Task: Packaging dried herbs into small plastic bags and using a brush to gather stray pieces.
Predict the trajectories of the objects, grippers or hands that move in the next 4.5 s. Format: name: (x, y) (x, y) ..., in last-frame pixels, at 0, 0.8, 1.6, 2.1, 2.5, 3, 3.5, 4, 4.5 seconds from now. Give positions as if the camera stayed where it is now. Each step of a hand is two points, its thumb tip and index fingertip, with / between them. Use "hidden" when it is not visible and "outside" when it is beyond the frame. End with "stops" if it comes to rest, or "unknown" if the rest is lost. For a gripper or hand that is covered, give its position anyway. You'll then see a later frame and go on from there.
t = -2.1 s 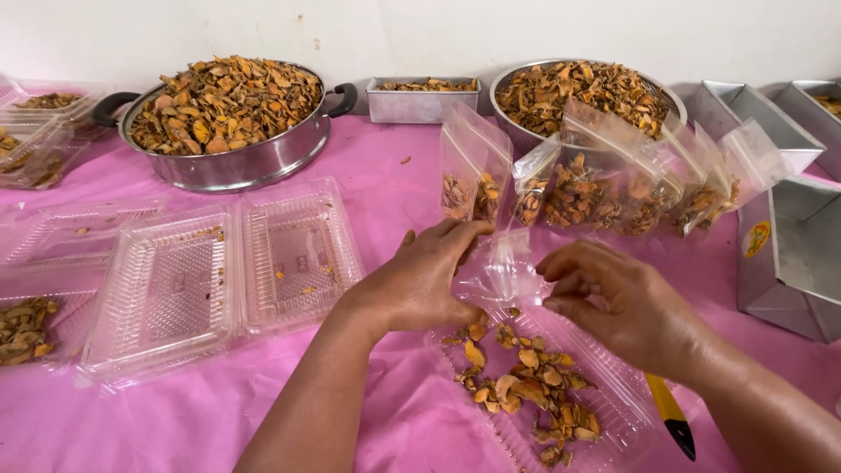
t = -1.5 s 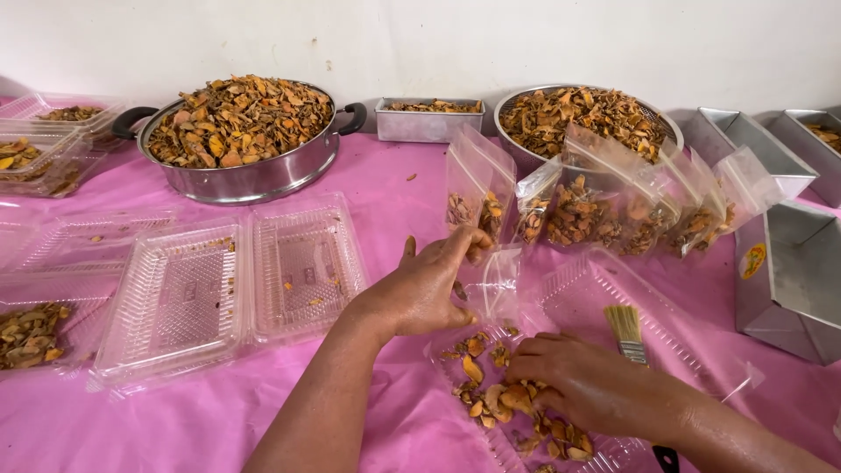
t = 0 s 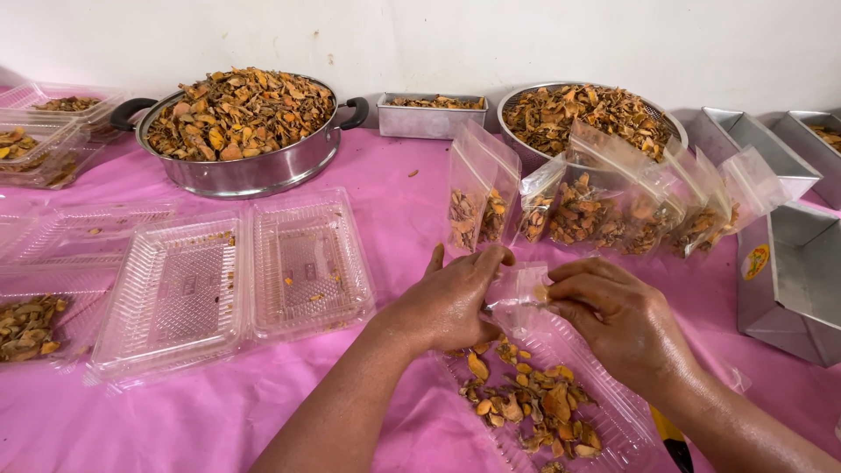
small clear zip bag: (518, 292) (544, 295) (497, 266) (499, 268) (515, 289) (540, 304) (540, 298) (482, 277) (518, 270)
bunch of dried orange herb slices: (532, 401) (532, 401) (532, 401) (514, 386) (532, 397) stops
left hand: (508, 344)/(511, 266) (544, 356)/(557, 256) (511, 319)/(508, 223) (504, 327)/(497, 222) (513, 340)/(513, 235) (529, 363)/(538, 261) (557, 358)/(547, 243) (469, 275)/(526, 205) (544, 324)/(530, 215)
right hand: (547, 306)/(546, 301) (563, 306)/(556, 299) (532, 374)/(522, 344) (517, 382)/(498, 390) (559, 310)/(537, 290) (546, 312)/(553, 275) (575, 297)/(564, 266) (548, 319)/(536, 306) (552, 333)/(537, 324)

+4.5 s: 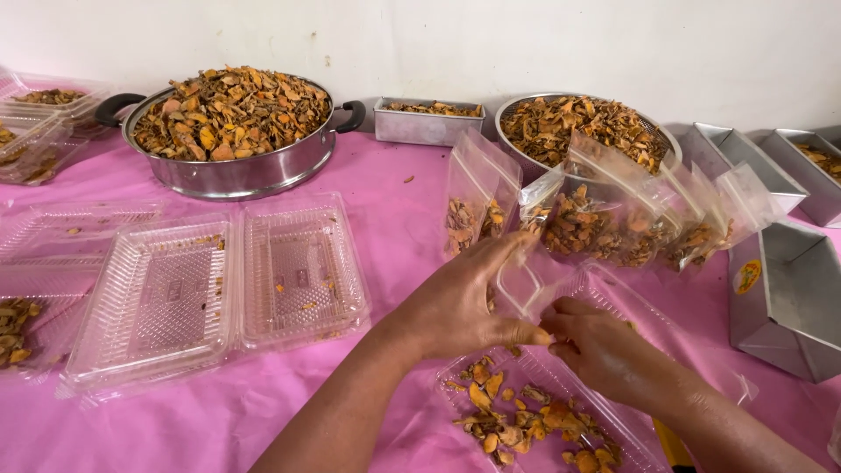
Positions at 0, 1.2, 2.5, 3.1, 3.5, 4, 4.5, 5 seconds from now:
small clear zip bag: (520, 282) (521, 265) (543, 322) (497, 284) (519, 258) (527, 281) (546, 299) (513, 257)
bunch of dried orange herb slices: (532, 420) (532, 420) (532, 420) (513, 391) (511, 392) (537, 410) (537, 410) (528, 414)
left hand: (548, 341)/(532, 226) (550, 313)/(530, 213) (566, 386)/(568, 279) (481, 263)/(534, 212) (549, 309)/(528, 212) (534, 339)/(531, 237) (557, 369)/(563, 264) (544, 303)/(508, 202)
right hand: (548, 345)/(533, 336) (552, 376)/(547, 385) (566, 326)/(555, 310) (559, 414)/(532, 397) (526, 430)/(524, 408) (575, 365)/(559, 358) (584, 310)/(580, 285) (510, 402)/(491, 400)

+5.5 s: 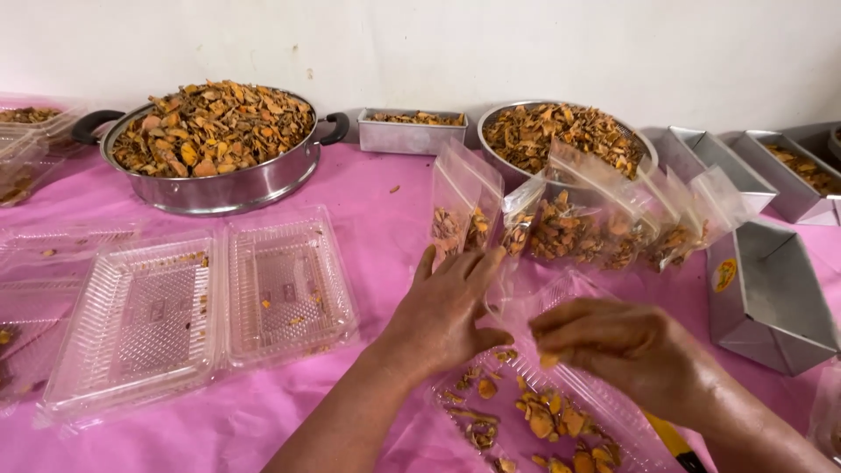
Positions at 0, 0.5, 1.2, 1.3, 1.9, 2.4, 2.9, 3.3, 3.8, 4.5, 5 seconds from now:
small clear zip bag: (513, 296) (525, 313) (523, 304) (516, 298) (490, 269) (530, 305) (532, 302) (530, 304) (535, 299) (500, 269) (502, 274)
bunch of dried orange herb slices: (541, 418) (541, 418) (541, 418) (541, 418) (541, 418) (533, 423) (520, 409) (526, 427) (526, 427) (521, 426) (491, 419)
left hand: (515, 353)/(503, 251) (541, 366)/(525, 267) (551, 357)/(535, 251) (543, 338)/(531, 243) (512, 311)/(495, 234) (524, 342)/(532, 252) (535, 351)/(534, 255) (533, 354)/(530, 259) (543, 352)/(532, 254) (529, 312)/(494, 223) (531, 315)/(489, 218)
right hand: (554, 361)/(536, 354) (548, 319)/(532, 293) (550, 336)/(521, 308) (551, 322)/(543, 262) (593, 297)/(585, 279) (599, 460)/(537, 414) (552, 425)/(527, 427) (589, 361)/(582, 359) (546, 289)/(542, 274) (502, 399)/(488, 337) (463, 413)/(447, 365)

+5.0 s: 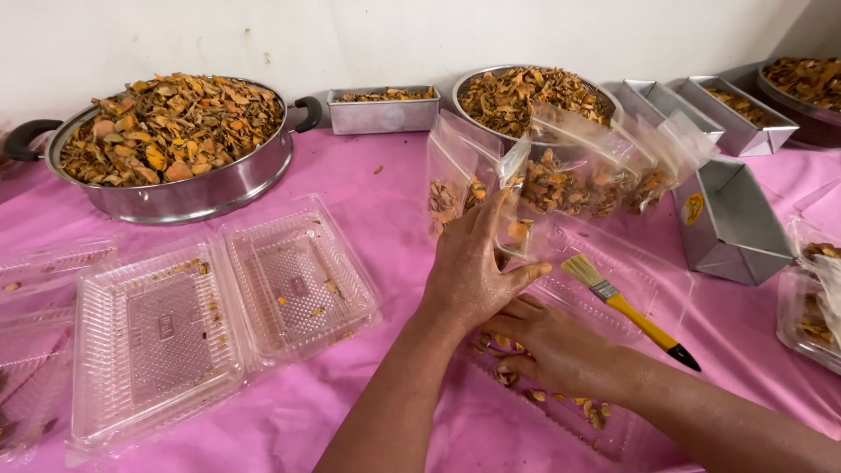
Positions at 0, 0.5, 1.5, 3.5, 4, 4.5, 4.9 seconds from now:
small clear zip bag: (518, 234) (518, 241) (521, 254) (505, 217) (523, 219) (510, 226) (484, 226)
bunch of dried orange herb slices: (526, 368) (537, 377) (558, 384) (597, 383) stops
left hand: (547, 269)/(500, 181) (539, 278)/(512, 199) (533, 298)/(521, 214) (558, 246)/(504, 183) (563, 264)/(513, 181) (564, 256)/(500, 184) (496, 221)/(490, 180)
right hand: (492, 369)/(469, 329) (508, 351)/(510, 360) (548, 367)/(530, 366) unknown

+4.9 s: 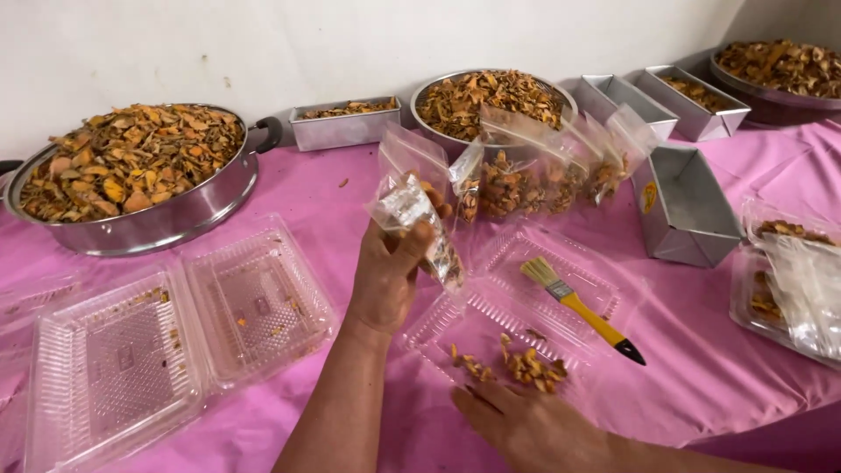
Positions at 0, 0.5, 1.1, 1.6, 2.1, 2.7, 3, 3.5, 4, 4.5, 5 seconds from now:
small clear zip bag: (423, 234) (457, 239) (466, 246) (475, 251) (480, 253) (475, 249) (469, 242) (488, 259) (482, 264) (455, 242) (462, 249)
bunch of dried orange herb slices: (523, 368) (493, 379) (478, 382) (480, 386) (490, 398) (490, 398) (490, 398) (490, 398) (490, 398) (490, 398) (491, 390)
left hand: (427, 229)/(429, 189) (499, 271)/(449, 188) (503, 278)/(455, 199) (489, 293)/(463, 210) (486, 296)/(467, 218) (498, 287)/(466, 210) (502, 280)/(460, 203) (508, 293)/(485, 222) (507, 297)/(491, 250) (489, 273)/(438, 188) (480, 282)/(436, 192)
right hand: (475, 425)/(455, 397) (522, 372)/(489, 344) (477, 357)/(471, 354) (489, 376)/(479, 386) (527, 273)/(509, 258) (483, 245)/(472, 231) (497, 230)/(488, 220) (495, 285)/(481, 271) (494, 294)/(475, 296) (542, 341)/(504, 300) (487, 376)/(466, 357)

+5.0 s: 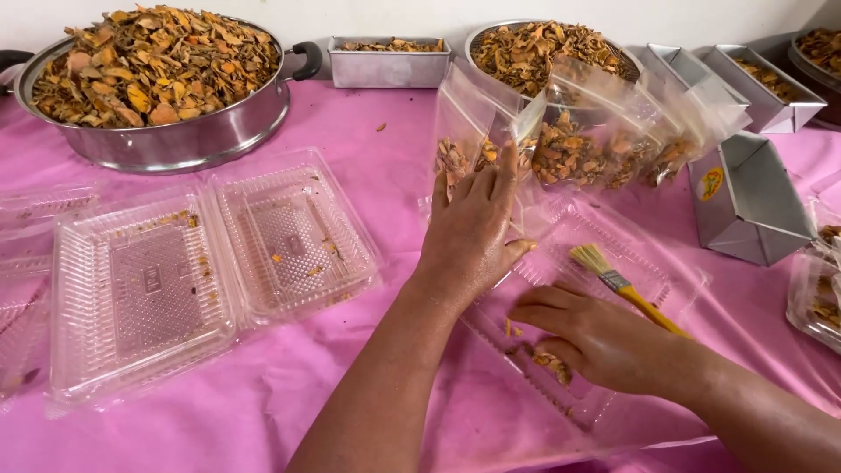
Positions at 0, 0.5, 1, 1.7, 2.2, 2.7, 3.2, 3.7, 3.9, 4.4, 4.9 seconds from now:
small clear zip bag: (523, 210) (527, 215) (528, 221) (532, 225) (533, 228) (537, 227) (554, 216) (565, 231) (560, 221) (554, 225) (555, 230)
bunch of dried orange herb slices: (549, 360) (545, 357) (552, 355) (550, 335) (561, 332) (561, 345) (590, 361) stops
left hand: (532, 249)/(509, 142) (529, 258)/(520, 155) (537, 262)/(524, 157) (535, 266)/(528, 161) (535, 265)/(534, 162) (542, 269)/(534, 162) (568, 267)/(544, 167) (590, 281)/(575, 207) (593, 269)/(564, 161) (581, 272)/(560, 159) (584, 280)/(567, 165)
right hand: (532, 345)/(509, 323) (513, 352)/(505, 319) (541, 333)/(524, 335) (537, 357)/(513, 338) (614, 339)/(551, 314) (560, 350)/(540, 351) (607, 217)/(594, 201) (598, 212)/(573, 201) (623, 265)/(595, 234) (573, 344)/(531, 323) (599, 363)/(536, 349)

